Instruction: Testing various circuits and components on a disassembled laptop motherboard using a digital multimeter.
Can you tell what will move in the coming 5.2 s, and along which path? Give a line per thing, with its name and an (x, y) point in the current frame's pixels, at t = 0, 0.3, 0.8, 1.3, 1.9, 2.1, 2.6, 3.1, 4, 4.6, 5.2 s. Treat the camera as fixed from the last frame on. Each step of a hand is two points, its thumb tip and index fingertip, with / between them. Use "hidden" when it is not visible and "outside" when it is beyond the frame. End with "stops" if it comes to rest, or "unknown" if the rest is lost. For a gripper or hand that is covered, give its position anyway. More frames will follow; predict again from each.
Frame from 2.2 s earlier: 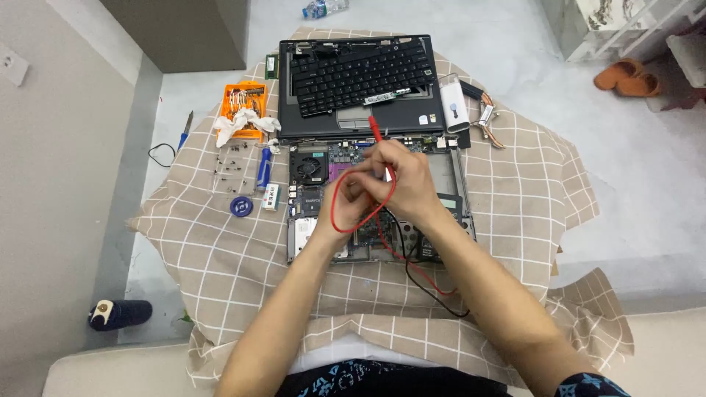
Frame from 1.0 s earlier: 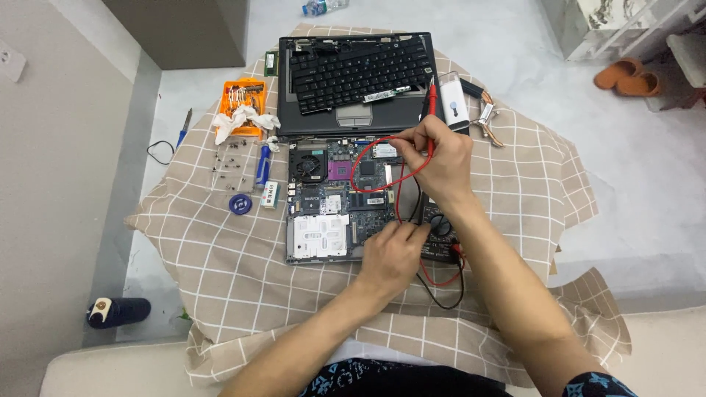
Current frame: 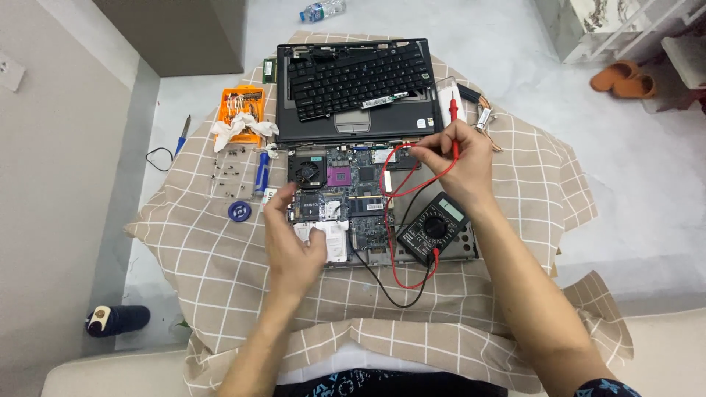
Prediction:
black digital multimeter: (434, 228) (434, 228) (434, 228) (434, 228) (434, 228) (434, 228) (434, 228) (428, 205) (420, 177) stops
red test probe: (455, 126) (438, 135) (427, 139) (445, 136) (392, 154) (389, 154) (354, 145) (267, 105) (284, 132) (310, 135) (359, 145)
black test probe: (415, 172) (395, 180) (394, 187) (300, 226) (367, 217) (366, 203) (347, 190) (263, 150) (268, 170) (287, 176) (330, 182)
left hand: (311, 231)/(289, 192) (417, 231)/(418, 207) (392, 200)/(399, 199) (309, 245)/(316, 233) (387, 191)/(378, 178) (376, 174)/(372, 168) (367, 178)/(368, 168) (294, 128)/(300, 125) (305, 156)/(312, 151) (327, 162)/(332, 159) (365, 177)/(364, 176)
right hand: (411, 150)/(443, 150) (395, 155)/(426, 159) (385, 165)/(419, 164) (407, 146)/(438, 157) (360, 171)/(373, 170) (370, 174)/(365, 162) (388, 195)/(334, 172) (396, 232)/(411, 199) (381, 243)/(386, 241) (436, 252)/(436, 244) (400, 181)/(392, 159)

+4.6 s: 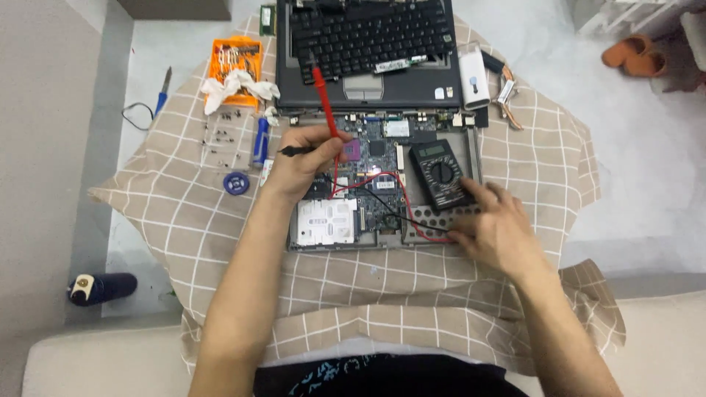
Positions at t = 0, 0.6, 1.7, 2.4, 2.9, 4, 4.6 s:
red test probe: (327, 103) (384, 118) (413, 144) hidden hidden (384, 158) (406, 164)
black test probe: (299, 150) (346, 161) (332, 119) (389, 225) (388, 225) (332, 178) (349, 176)
left hand: (346, 136)/(350, 133) (390, 156)/(387, 154) (348, 141)/(344, 127) (409, 189)/(411, 191) (416, 201)/(417, 188) (367, 150)/(363, 125) (381, 161)/(376, 146)
right hand: (455, 239)/(454, 229) (426, 162)/(422, 137) (452, 140)/(417, 146) (372, 168)/(375, 180) (357, 188)/(370, 187) (421, 147)/(397, 166) (442, 133)/(392, 157)

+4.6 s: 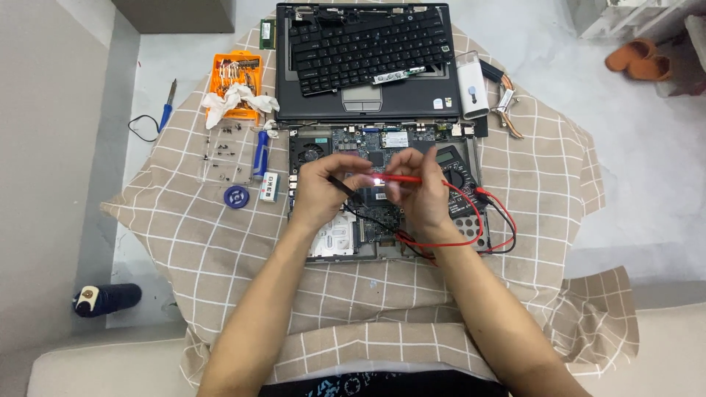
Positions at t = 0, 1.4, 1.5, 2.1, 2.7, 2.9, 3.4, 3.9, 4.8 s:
red test probe: (402, 179) (421, 175) (424, 173) (421, 172) (421, 179) (415, 178) (398, 172) (383, 173) (379, 173)
black test probe: (345, 190) (326, 207) (324, 202) (315, 183) (307, 165) (307, 165) (307, 165) hidden hidden
left hand: (376, 175)/(371, 162) (339, 229)/(345, 213) (335, 232)/(345, 209) (331, 170)/(336, 149) (357, 189)/(355, 187) (356, 190)/(354, 185) (354, 155)/(364, 155) (354, 152)/(360, 152) (356, 152)/(356, 154)
right hand: (436, 148)/(388, 171) (463, 156)/(419, 165) (457, 151)/(424, 158) (454, 149)/(425, 156) (454, 154)/(421, 161) (453, 154)/(413, 159) (428, 168)/(394, 169) (403, 171)/(388, 168) (382, 180)/(378, 187)

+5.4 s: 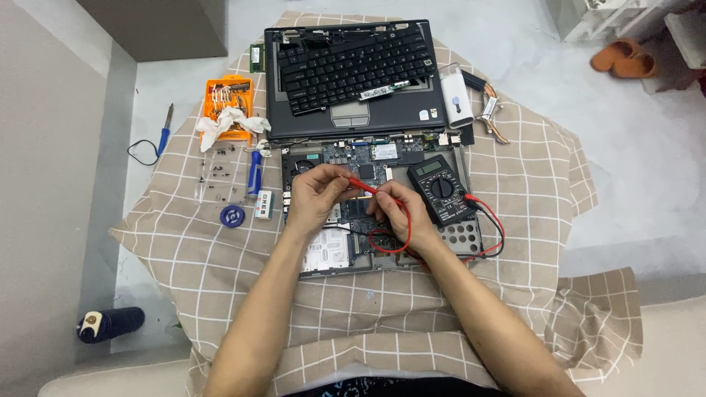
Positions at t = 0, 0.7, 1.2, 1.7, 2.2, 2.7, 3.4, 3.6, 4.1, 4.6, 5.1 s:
red test probe: (368, 189) (354, 180) (358, 180) (357, 180) (360, 181) (363, 180) (393, 195) (394, 199) (386, 205) (389, 204) (393, 201)
black test probe: (300, 182) (300, 182) (300, 182) (300, 182) (300, 182) (300, 182) (300, 182) (300, 182) (322, 214) (323, 214) (305, 159)
left hand: (347, 176)/(350, 173) (327, 168)/(329, 164) (332, 170)/(334, 168) (332, 171)/(334, 166) (333, 180)/(332, 173) (335, 180)/(334, 175) (357, 199)/(359, 196) (345, 224)/(343, 209) (335, 233)/(330, 229) (334, 229)/(335, 225) (306, 170)/(318, 165)
right hand: (374, 192)/(369, 205) (379, 188)/(366, 200) (380, 186)/(371, 202) (388, 181)/(373, 195) (392, 178)/(378, 194) (393, 176)/(380, 193) (376, 192)/(364, 188) (372, 197)/(367, 189) (371, 204)/(367, 195) (377, 197)/(370, 192) (385, 210)/(374, 207)

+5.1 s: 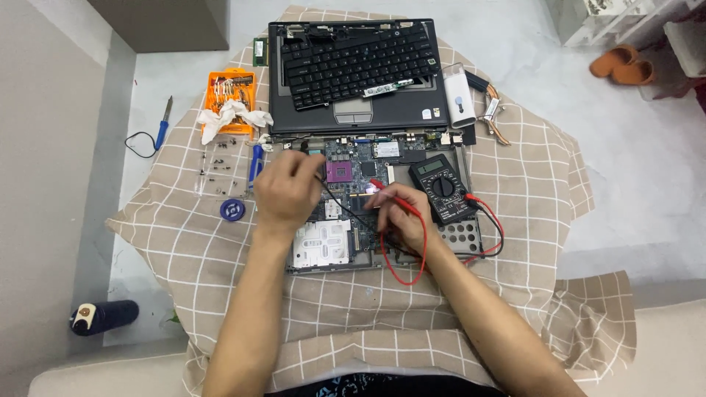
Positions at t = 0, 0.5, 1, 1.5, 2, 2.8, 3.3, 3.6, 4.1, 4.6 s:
red test probe: (395, 197) (397, 192) (429, 197) (430, 210) (445, 207) (445, 249) (471, 197) (397, 189) (382, 181) (381, 181)
black test probe: (307, 154) (285, 172) (304, 206) (275, 263) (260, 245) (187, 144) (254, 183) (304, 191) (312, 178) (308, 180)
left hand: (308, 164)/(321, 160) (290, 145)/(309, 157) (334, 191)/(332, 187) (282, 230)/(296, 216) (229, 200)/(267, 160) (97, 164)/(161, 114) (191, 176)/(250, 184) (315, 174)/(315, 182) (330, 174)/(325, 168) (330, 174)/(325, 174)
right hand: (387, 206)/(375, 203) (415, 187)/(386, 198) (408, 225)/(415, 208) (407, 254)/(430, 224) (416, 213)/(445, 219) (419, 276)/(447, 261) (545, 192)/(448, 192) (384, 175)/(372, 185) (366, 180)/(367, 172) (358, 173)/(357, 170)

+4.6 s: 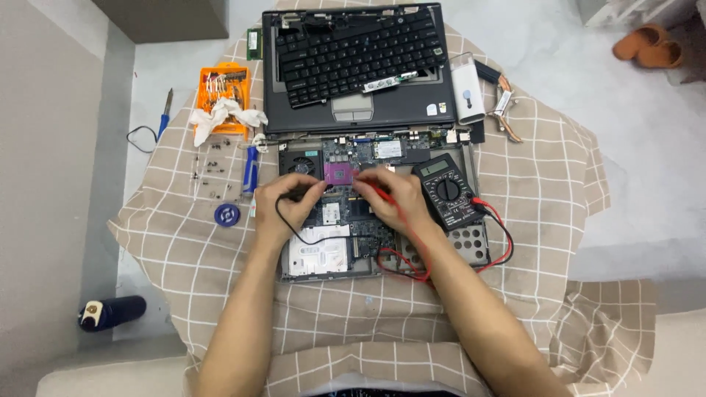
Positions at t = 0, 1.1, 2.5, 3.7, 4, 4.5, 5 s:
black digital multimeter: (446, 191) (422, 185) (429, 192) stops
red test probe: (379, 191) (457, 161) (363, 197) (362, 198) (362, 199) (363, 195) (364, 190)
black test probe: (301, 191) (298, 192) (299, 190) (301, 198) (301, 199) (302, 207) (303, 214)
left hand: (324, 184)/(319, 184) (323, 183)/(319, 185) (317, 183)/(319, 183) (317, 189)/(321, 190) (318, 189)/(320, 190) (320, 196)/(322, 198) (318, 211)/(324, 204)
right hand: (355, 182)/(354, 179) (403, 202)/(434, 182) (349, 199)/(355, 193) (347, 198)/(353, 195) (346, 199)/(352, 195) (345, 196)/(351, 190) (345, 188)/(351, 187)

